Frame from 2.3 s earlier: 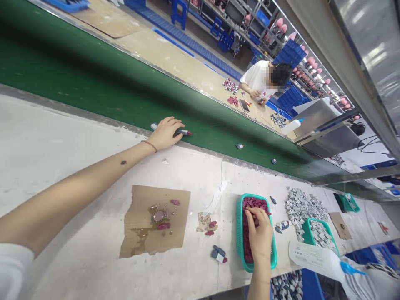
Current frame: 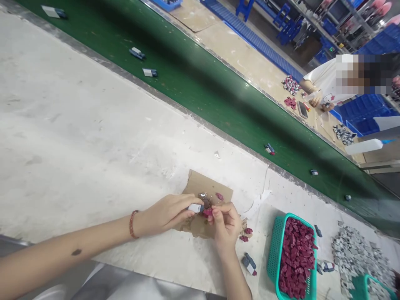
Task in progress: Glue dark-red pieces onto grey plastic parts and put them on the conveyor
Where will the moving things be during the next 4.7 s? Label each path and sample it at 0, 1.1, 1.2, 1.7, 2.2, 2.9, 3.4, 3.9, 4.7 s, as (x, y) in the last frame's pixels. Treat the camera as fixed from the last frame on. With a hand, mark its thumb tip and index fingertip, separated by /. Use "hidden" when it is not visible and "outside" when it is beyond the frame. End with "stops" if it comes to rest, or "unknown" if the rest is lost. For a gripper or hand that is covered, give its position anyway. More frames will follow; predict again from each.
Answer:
grey plastic part: (196, 208) (198, 221) (206, 207) (235, 136) (318, 183) stops
grey plastic part: (150, 73) (150, 73) (150, 73) (150, 73) (202, 101) (196, 190) (188, 188) (188, 190) (197, 208)
dark-red piece: (208, 213) (217, 228) (232, 218) (256, 142) (260, 145) (260, 145) (260, 145) hidden hidden
dark-red piece: hidden hidden hidden hidden (298, 234) (220, 206) (201, 207) (200, 205) (207, 212)
left hand: (193, 211)/(203, 208) (196, 221)/(202, 223) (206, 209)/(214, 207) (232, 135)/(232, 130) (198, 106)/(201, 103) (200, 182)/(198, 182) (199, 191)/(200, 191) (197, 196)/(198, 191) (198, 207)/(206, 208)
right hand: (216, 206)/(212, 212) (219, 223)/(209, 229) (255, 225)/(243, 225) (299, 244)/(289, 240) (289, 223)/(273, 219) (216, 196)/(217, 206) (206, 200)/(202, 210) (206, 200)/(204, 212) (213, 201)/(208, 211)

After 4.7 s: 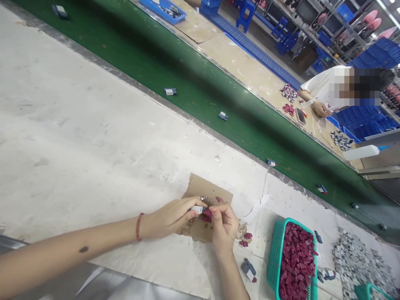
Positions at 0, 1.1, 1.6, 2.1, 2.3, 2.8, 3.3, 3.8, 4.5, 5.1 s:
grey plastic part: (199, 210) (224, 222) (261, 141) (263, 145) stops
grey plastic part: (223, 116) (223, 116) (223, 116) (274, 144) (269, 156) (216, 183) (207, 186) (200, 183) (201, 193) (203, 205)
dark-red piece: (208, 214) (232, 226) (246, 137) (259, 143) (267, 147) stops
dark-red piece: hidden hidden hidden (303, 241) (284, 235) (239, 206) (220, 202) (205, 206) (217, 201) (211, 210)
left hand: (199, 210)/(206, 212) (210, 210)/(206, 216) (236, 136)/(235, 131) (261, 146)/(261, 143) (254, 155)/(249, 153) (213, 187)/(206, 180) (206, 190)/(202, 185) (204, 193)/(204, 183) (200, 194)/(208, 200) (201, 207)/(210, 205)
right hand: (214, 205)/(208, 214) (235, 222)/(222, 231) (291, 239)/(283, 229) (303, 244)/(296, 238) (287, 234)/(279, 226) (239, 203)/(232, 197) (216, 203)/(219, 209) (207, 205)/(208, 220) (215, 200)/(216, 211) (217, 202)/(217, 212)

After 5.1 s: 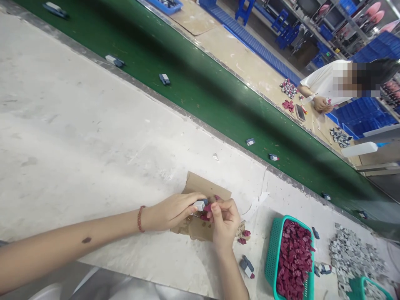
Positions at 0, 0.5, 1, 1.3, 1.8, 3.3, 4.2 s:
grey plastic part: (200, 205) (200, 206) (218, 213) (254, 147) (308, 176) stops
grey plastic part: (250, 142) (250, 142) (250, 142) (250, 142) hidden (201, 183) (207, 192)
dark-red piece: (208, 209) (206, 210) (224, 215) (250, 146) (273, 148) stops
dark-red piece: hidden hidden hidden hidden (312, 233) (205, 209) (216, 201)
left hand: (199, 206)/(208, 203) (198, 208)/(208, 205) (199, 206)/(210, 200) (239, 146)/(234, 142) (278, 167)/(281, 164) (202, 185)/(204, 179) (205, 201)/(200, 210)
right hand: (215, 202)/(215, 211) (207, 204)/(205, 211) (241, 224)/(232, 223) (293, 244)/(283, 234) (311, 237)/(302, 229) (205, 207)/(200, 215) (220, 202)/(216, 205)

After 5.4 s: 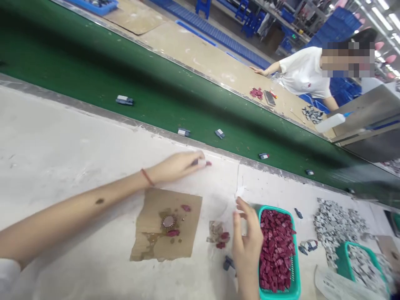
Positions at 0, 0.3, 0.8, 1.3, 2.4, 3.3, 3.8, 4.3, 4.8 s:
grey plastic part: (199, 163) (224, 136) (245, 146) (272, 159) stops
grey plastic part: (184, 133) (184, 133) (184, 133) (210, 143) (152, 198) (158, 208) (154, 212) (161, 213) (192, 131)
dark-red piece: (208, 163) (214, 159) (224, 151) (234, 143) (234, 143) (234, 143) (234, 143) (234, 143) hidden
dark-red piece: hidden hidden hidden (273, 218) (162, 209) (155, 209) (149, 206) (165, 210) (200, 132)
left hand: (204, 164)/(202, 165) (219, 137)/(220, 134) (236, 152)/(235, 153) (210, 144)/(214, 141) (158, 199)/(159, 194) (159, 208)/(168, 208) (160, 215)/(169, 214) (165, 219)/(175, 216) (197, 130)/(195, 131)
right hand: (239, 215)/(235, 202) (274, 230)/(269, 222) (269, 223)/(266, 222) (270, 220)/(268, 220) (176, 212)/(176, 209) (175, 213)/(173, 217) (172, 211)/(170, 215) (174, 217)/(169, 216) (270, 225)/(263, 219)

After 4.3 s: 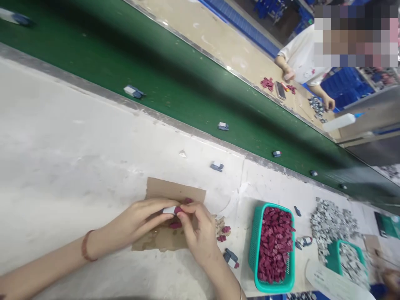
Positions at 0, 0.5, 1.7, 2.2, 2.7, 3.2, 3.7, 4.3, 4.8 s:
grey plastic part: (170, 210) (203, 123) (287, 157) stops
grey plastic part: (223, 126) (223, 126) (176, 175) (163, 188) (163, 187) (163, 205) (160, 207) (199, 151) (226, 131)
dark-red piece: (177, 210) (210, 124) (227, 125) (227, 125) (227, 125) (227, 125) (227, 125) hidden hidden
dark-red piece: hidden hidden (199, 202) (163, 208) (160, 209) (167, 204) (161, 205) (210, 152) (221, 142)
left hand: (172, 214)/(181, 211) (207, 121)/(204, 122) (183, 177)/(178, 178) (167, 192)/(167, 187) (164, 188)/(171, 188) (161, 206)/(168, 213) (164, 208)/(164, 218) (198, 153)/(201, 149) (232, 137)/(237, 129)
right hand: (182, 213)/(176, 211) (275, 225)/(268, 218) (203, 203)/(201, 204) (172, 213)/(168, 217) (172, 213)/(167, 217) (183, 207)/(179, 207) (176, 209)/(169, 211) (255, 220)/(250, 213) (278, 216)/(274, 217)

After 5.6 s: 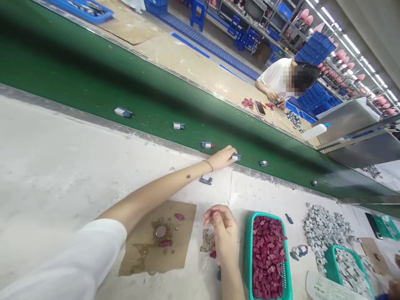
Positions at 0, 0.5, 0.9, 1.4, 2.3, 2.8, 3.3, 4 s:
grey plastic part: (236, 157) (165, 181) (147, 208) (152, 213) (145, 234) (157, 237) (168, 131) (183, 136)
grey plastic part: (123, 112) (123, 112) (123, 112) (123, 112) (123, 112) (123, 112) (123, 112) (215, 147)
dark-red piece: (212, 213) (160, 228) (155, 227) (159, 228) (148, 231) (165, 237) (172, 131) (190, 135)
left hand: (237, 161)/(238, 156) (161, 175)/(164, 174) (149, 192)/(155, 189) (154, 211)/(163, 211) (153, 233)/(150, 237) (165, 235)/(162, 240) (172, 134)/(172, 132) (210, 148)/(213, 148)
right hand: (214, 211)/(208, 211) (162, 229)/(156, 233) (160, 227)/(156, 235) (163, 228)/(156, 231) (154, 233)/(143, 233) (172, 241)/(165, 238) (260, 223)/(254, 222) (273, 220)/(269, 221)

